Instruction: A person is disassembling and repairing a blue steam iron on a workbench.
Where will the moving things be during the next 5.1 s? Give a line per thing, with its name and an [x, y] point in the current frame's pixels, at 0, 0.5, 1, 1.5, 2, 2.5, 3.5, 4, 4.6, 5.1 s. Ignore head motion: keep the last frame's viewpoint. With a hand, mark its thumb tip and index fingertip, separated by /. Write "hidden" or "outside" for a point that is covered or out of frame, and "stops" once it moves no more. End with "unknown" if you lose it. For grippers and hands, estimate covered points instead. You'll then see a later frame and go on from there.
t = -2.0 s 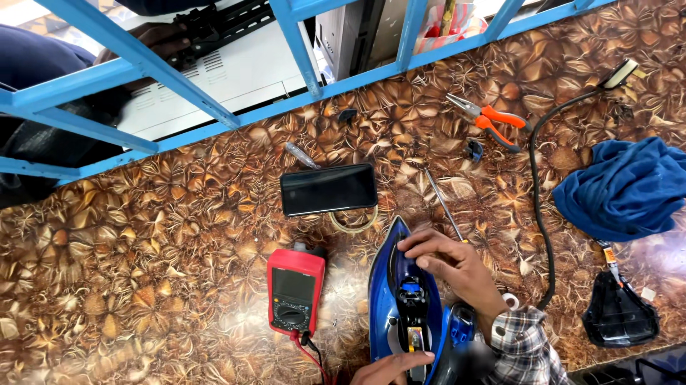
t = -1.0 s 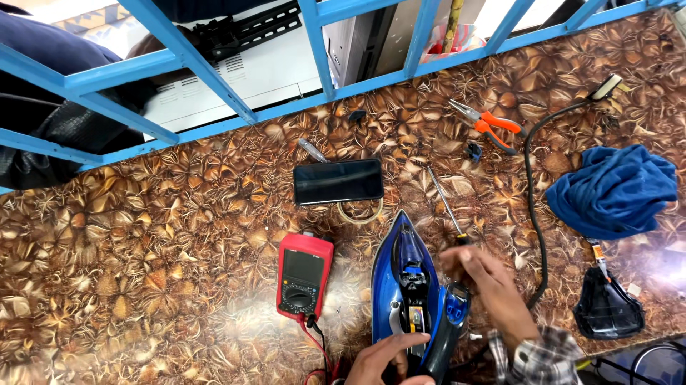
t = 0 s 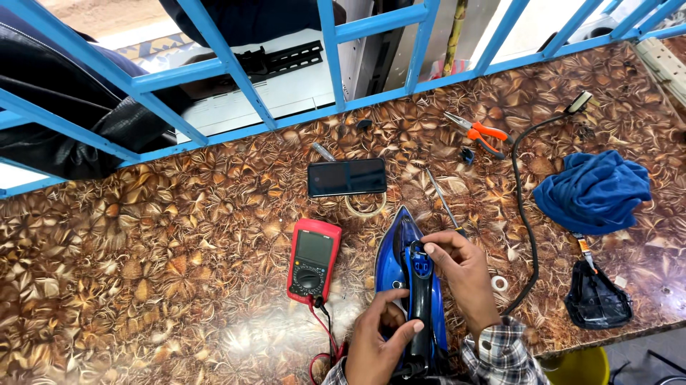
blue steam iron body: [405, 287] [407, 285] [406, 280] [410, 282] [414, 286] [418, 291] [413, 288] [410, 288] [419, 291] [414, 293]
left hand: [420, 317]/[410, 296] [416, 316]/[406, 293] [414, 308]/[404, 286] [415, 312]/[407, 308] [409, 342]/[406, 329] [408, 344]/[406, 336] [409, 343]/[405, 313] [416, 344]/[408, 334] [405, 337]/[403, 338] [405, 338]/[402, 339]
right hand: [427, 245]/[422, 242] [422, 246]/[416, 243] [420, 245]/[415, 243] [422, 243]/[418, 245] [442, 312]/[433, 279] [424, 378]/[433, 345] [426, 369]/[428, 326] [436, 375]/[438, 341] [443, 370]/[438, 348] [430, 367]/[427, 352]

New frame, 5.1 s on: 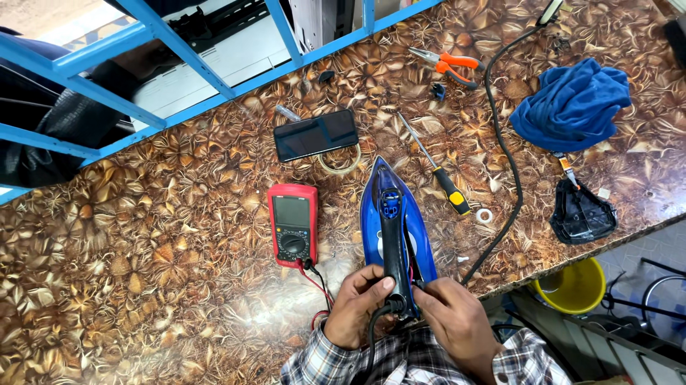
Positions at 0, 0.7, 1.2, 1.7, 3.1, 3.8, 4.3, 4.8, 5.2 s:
blue steam iron body: [397, 235] [395, 233] [388, 230] [377, 225] [366, 217] [371, 233] [377, 247] [369, 235] [369, 230]
left hand: [392, 280]/[389, 282] [411, 286]/[393, 277] [392, 268]/[395, 288] [386, 235]/[393, 242] [406, 207]/[402, 213] [395, 208]/[396, 216] [364, 224]/[386, 228] [407, 314]/[399, 276] [403, 305]/[394, 271]
right hand: [420, 303]/[416, 290] [429, 280]/[420, 261] [394, 261]/[408, 212] [397, 257]/[405, 211] [428, 282]/[426, 260] [411, 292]/[435, 265] [410, 297]/[436, 269] [417, 296]/[437, 261] [420, 295]/[438, 260]

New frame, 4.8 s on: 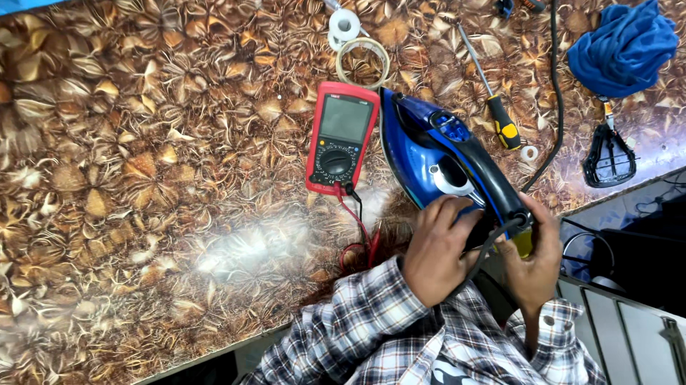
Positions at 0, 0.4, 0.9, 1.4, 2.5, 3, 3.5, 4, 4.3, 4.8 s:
blue steam iron body: [439, 166] [436, 160] [436, 152] [556, 191] [669, 234] [659, 241] [651, 215] [560, 219] [525, 214] [500, 200]
black and blue iron handle cover: [480, 168] [482, 169] [468, 152] [547, 157] [634, 164] [622, 169] [619, 142] [501, 151] [462, 159] [453, 156]
left hand: [481, 253]/[481, 212] [482, 243]/[476, 206] [498, 203]/[528, 184] [587, 169]/[563, 154] [647, 173]/[632, 150] [645, 173]/[636, 153] [670, 188]/[538, 153] [546, 206]/[451, 165] [497, 190]/[425, 165] [491, 209]/[395, 156]
right hand: [497, 234]/[524, 197] [507, 232]/[525, 196] [473, 249]/[527, 199] [522, 233]/[606, 176] outside/[637, 158] [673, 188]/[636, 172] [669, 170]/[619, 166] [522, 196]/[513, 181] [472, 201]/[469, 182] [460, 200]/[451, 194]

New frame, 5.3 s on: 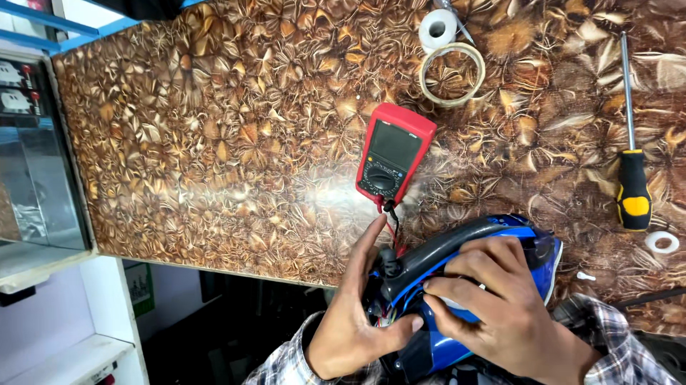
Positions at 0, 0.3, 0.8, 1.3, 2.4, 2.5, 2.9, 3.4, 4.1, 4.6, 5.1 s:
blue steam iron body: [456, 305] [445, 305] [441, 312] [435, 316] [438, 321] [433, 322] [417, 330] [410, 333] [413, 339] [426, 339] [421, 341]
black and blue iron handle cover: [445, 246] [437, 248] [440, 252] [436, 258] [440, 265] [435, 266] [428, 273] [422, 275] [428, 281] [443, 281] [436, 280]
left hand: [419, 315]/[382, 218] [410, 316]/[378, 220] [405, 323]/[381, 225] [401, 329]/[383, 231] [388, 331]/[391, 230] [387, 332]/[392, 230] [383, 338]/[393, 234] [380, 338]/[392, 236] [379, 344]/[392, 243] [389, 347]/[401, 245] [381, 349]/[392, 240]
right hand: [422, 293]/[430, 289] [422, 292]/[431, 293] [422, 301]/[429, 299] [420, 305]/[436, 313] [418, 314]/[412, 304] [415, 318]/[407, 307] [408, 312]/[420, 317] [406, 311]/[427, 325] [410, 320]/[432, 329] [422, 319]/[439, 331] [406, 321]/[412, 320]

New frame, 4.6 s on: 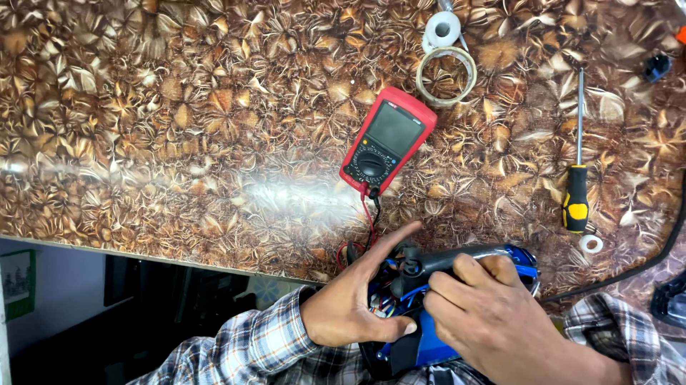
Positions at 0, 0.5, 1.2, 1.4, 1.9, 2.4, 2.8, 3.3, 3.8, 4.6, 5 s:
blue steam iron body: [439, 319] [442, 318] [439, 320] [443, 321] [435, 316] [433, 322] [453, 266] [441, 237] [432, 228] stops
black and blue iron handle cover: [459, 261] [458, 258] [457, 261] [455, 264] [447, 266] [452, 276] [448, 313] [417, 319] [398, 298] [374, 281] [381, 278]
left hand: [411, 325]/[418, 224] [405, 326]/[412, 218] [406, 326]/[414, 220] [406, 331]/[408, 218] [409, 308]/[419, 223] [401, 300]/[408, 288] [402, 322]/[419, 295] [383, 281]/[376, 290] [359, 298]/[362, 288] [363, 273]/[381, 260] [367, 273]/[384, 261]
right hand: [429, 302]/[445, 313] [419, 301]/[425, 300] [428, 305]/[430, 299] [449, 327]/[452, 302] [463, 280]/[432, 240] [464, 292]/[444, 268] [452, 340]/[438, 299] [432, 331]/[425, 308] [402, 289]/[408, 278] [403, 294]/[411, 286] [405, 287]/[408, 282]

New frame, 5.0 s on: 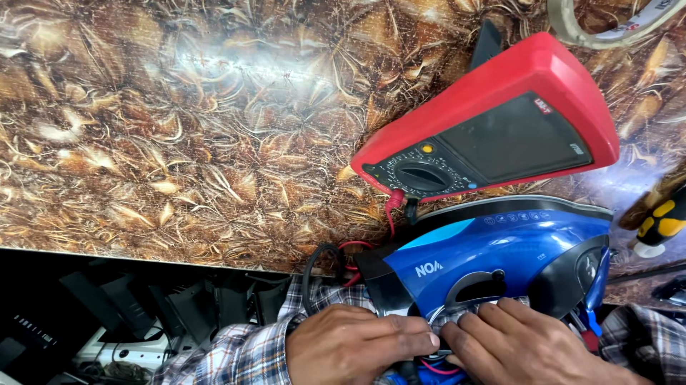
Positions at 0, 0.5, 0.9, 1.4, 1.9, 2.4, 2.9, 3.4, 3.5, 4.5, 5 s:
blue steam iron body: [488, 262] [487, 263] [522, 244] [537, 245] [599, 278] stops
black and blue iron handle cover: [434, 376] [438, 380] outside outside outside outside outside outside outside outside outside
black and yellow screwdriver: [673, 209] [673, 209] [673, 209] [673, 209] [673, 209] [673, 209] outside outside outside [501, 380] [500, 376]
left hand: [407, 353]/[435, 340] [407, 349]/[436, 343] outside/[443, 361] [458, 353]/outside outside/[573, 376] [566, 384]/[568, 350] [612, 376]/[612, 342] [614, 367]/[624, 343] outside/[625, 366] outside/[631, 378] outside/[630, 380]
right hand: [450, 349]/[449, 330] [451, 349]/[450, 328] [501, 345]/[491, 322] outside/[630, 378] outside [659, 303]/outside [650, 237]/[676, 233] outside outside outside outside

